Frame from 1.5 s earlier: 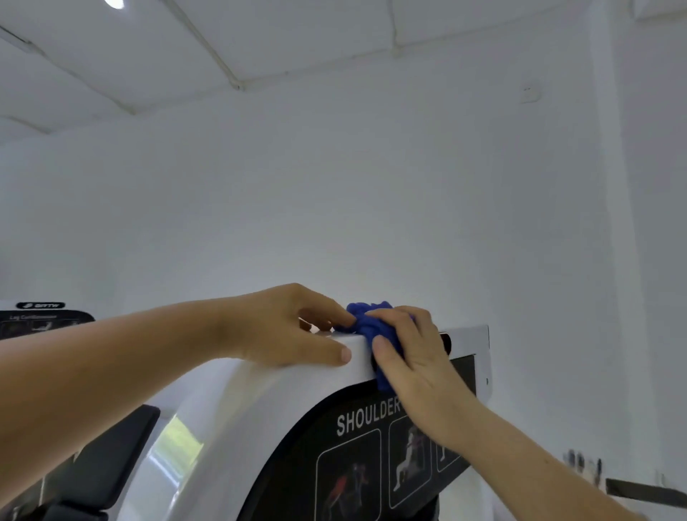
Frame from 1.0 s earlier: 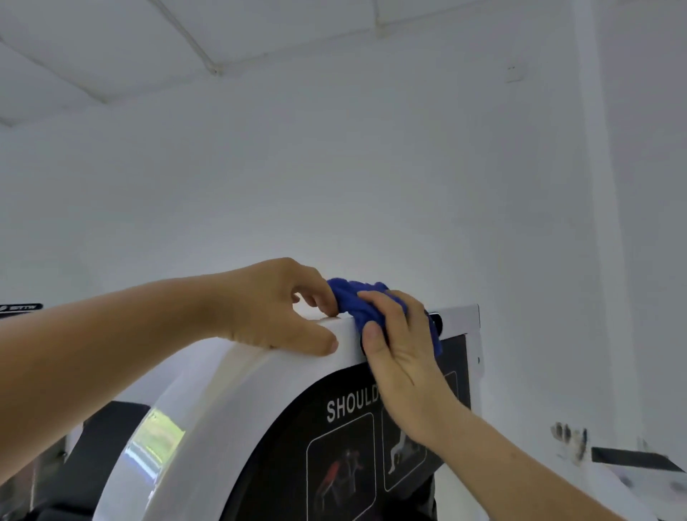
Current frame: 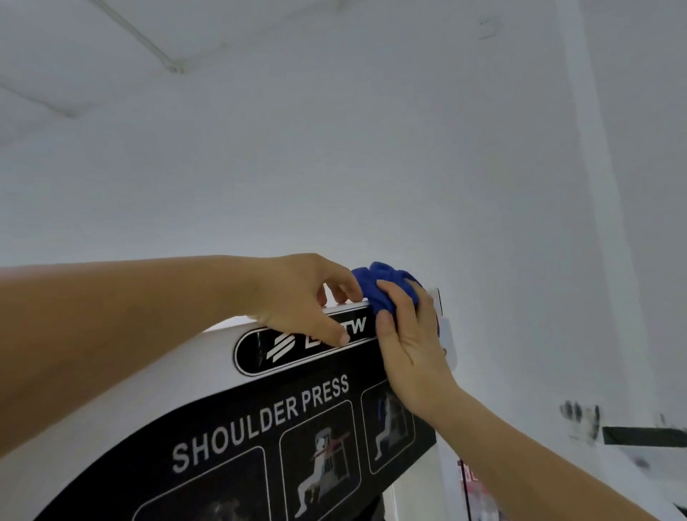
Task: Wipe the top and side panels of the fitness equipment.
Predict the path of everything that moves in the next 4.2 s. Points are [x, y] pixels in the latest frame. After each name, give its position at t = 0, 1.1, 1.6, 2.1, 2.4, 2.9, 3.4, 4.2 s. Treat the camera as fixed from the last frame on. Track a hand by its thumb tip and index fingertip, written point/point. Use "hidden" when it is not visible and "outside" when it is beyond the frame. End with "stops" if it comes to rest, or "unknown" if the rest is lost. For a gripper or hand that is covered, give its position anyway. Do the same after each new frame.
blue cleaning cloth: [386, 290] [443, 339] [441, 358] [417, 329] [306, 298] [124, 346] outside outside
left hand: [351, 334]/[364, 297] [372, 335]/[375, 299] [372, 337]/[375, 300] [313, 342]/[325, 301] [198, 319]/[209, 304] outside/[39, 309] outside/[18, 371] outside
right hand: [387, 314]/[382, 282] [424, 347]/[431, 335] [416, 377]/[426, 335] [386, 333]/[396, 300] [300, 291]/[294, 306] [106, 328]/[99, 339] outside outside

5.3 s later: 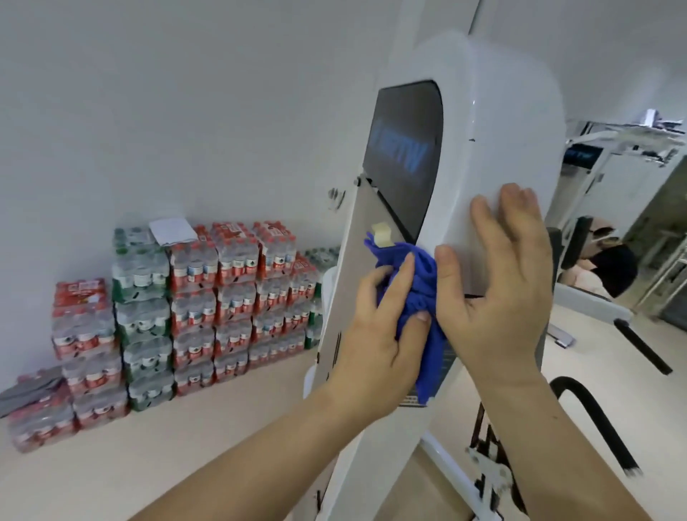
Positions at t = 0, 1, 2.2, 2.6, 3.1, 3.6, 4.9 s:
blue cleaning cloth: [416, 306] [422, 272] [439, 123] [421, 102] [395, 89] [378, 87] [392, 89]
left hand: [415, 307]/[410, 256] [434, 301]/[422, 241] [447, 107]/[451, 60] [424, 82]/[423, 49] [400, 69]/[394, 47] [383, 75]/[381, 57] [400, 78]/[397, 53]
right hand: [452, 246]/[488, 206] [474, 249]/[482, 208] [473, 24]/[454, 28] [459, 27]/[432, 24] [393, 38]/[392, 34] [392, 53]/[390, 52] [422, 28]/[429, 38]

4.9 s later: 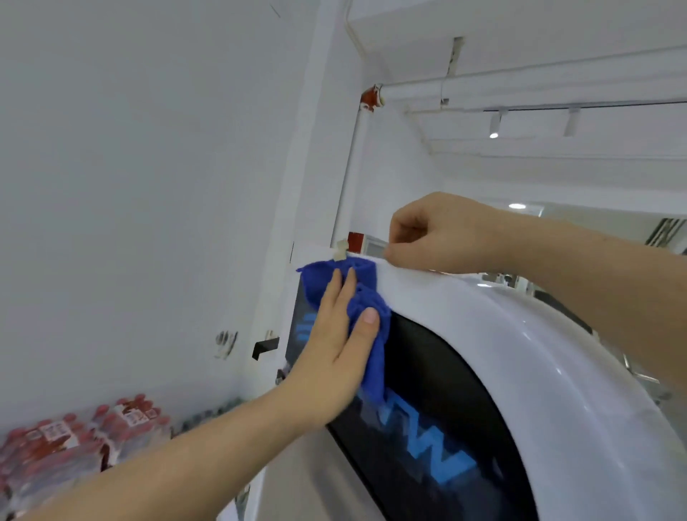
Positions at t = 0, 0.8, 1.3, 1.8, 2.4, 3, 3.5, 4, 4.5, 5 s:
blue cleaning cloth: [352, 314] outside outside outside outside outside outside outside outside outside
left hand: [369, 309]/[348, 266] outside outside outside outside outside outside outside outside outside
right hand: [387, 251]/[398, 263] outside outside outside outside outside outside outside outside outside

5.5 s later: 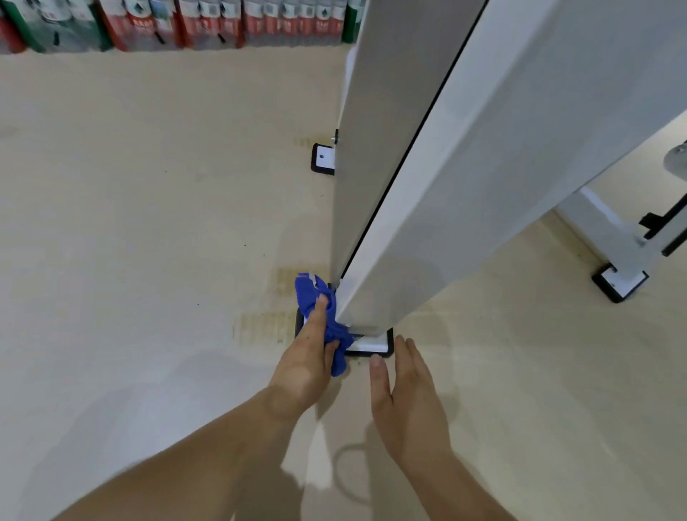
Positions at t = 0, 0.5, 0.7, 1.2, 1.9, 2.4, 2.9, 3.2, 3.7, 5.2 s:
blue cleaning cloth: [323, 317] [295, 331] [293, 328] [299, 322] [362, 386] [366, 366] [361, 377] [371, 368] [380, 346] [378, 366]
left hand: [331, 340]/[331, 300] [320, 361]/[317, 325] [306, 346]/[311, 307] [313, 356]/[316, 310] [340, 350]/[346, 354] [307, 401]/[305, 356] [304, 399]/[300, 357] [312, 407]/[312, 359] [334, 434]/[336, 367] [337, 438]/[340, 369]
right hand: [379, 358]/[400, 332] [356, 402]/[372, 387] [355, 414]/[374, 387] [354, 415]/[370, 388] [377, 365]/[377, 359] [376, 374]/[375, 327] [376, 373]/[385, 340] [386, 372]/[379, 329] [391, 344]/[395, 318] [383, 351]/[378, 325]

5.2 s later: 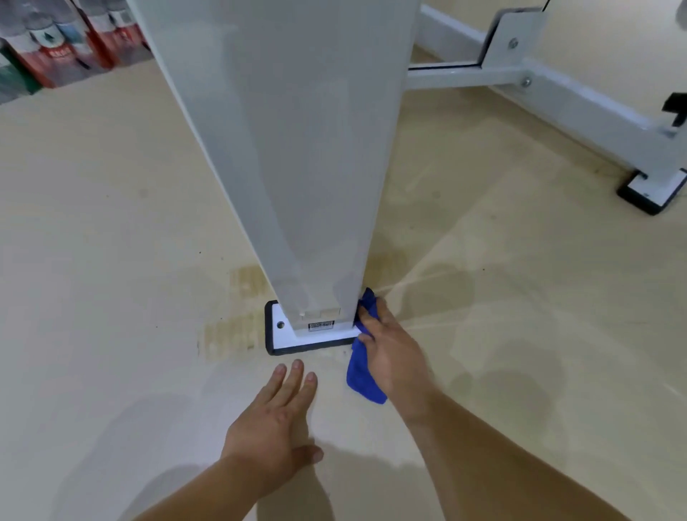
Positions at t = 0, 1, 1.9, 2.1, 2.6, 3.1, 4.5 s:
blue cleaning cloth: [366, 352] [108, 307] hidden hidden hidden hidden hidden
left hand: [327, 444]/[318, 365] [74, 284]/[126, 244] unknown
right hand: [368, 334]/[359, 306] [177, 248]/[139, 274] unknown

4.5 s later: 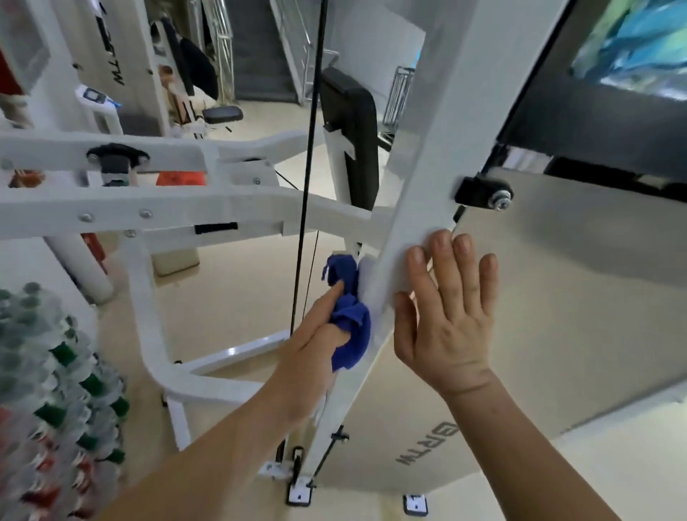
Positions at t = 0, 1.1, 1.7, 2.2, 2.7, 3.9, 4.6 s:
blue cleaning cloth: [347, 314] [379, 194] [356, 291] [346, 331] [362, 325] [397, 300] [385, 326]
left hand: [346, 329]/[353, 282] [386, 209]/[405, 192] [375, 319]/[362, 269] [367, 348]/[358, 322] [384, 337]/[358, 305] [408, 315]/[370, 247] [387, 347]/[379, 305]
right hand: [408, 288]/[423, 243] [416, 265]/[474, 235] [446, 281]/[473, 238] [443, 308]/[474, 265] [434, 306]/[461, 273] [431, 307]/[454, 272] [473, 278]/[504, 238]

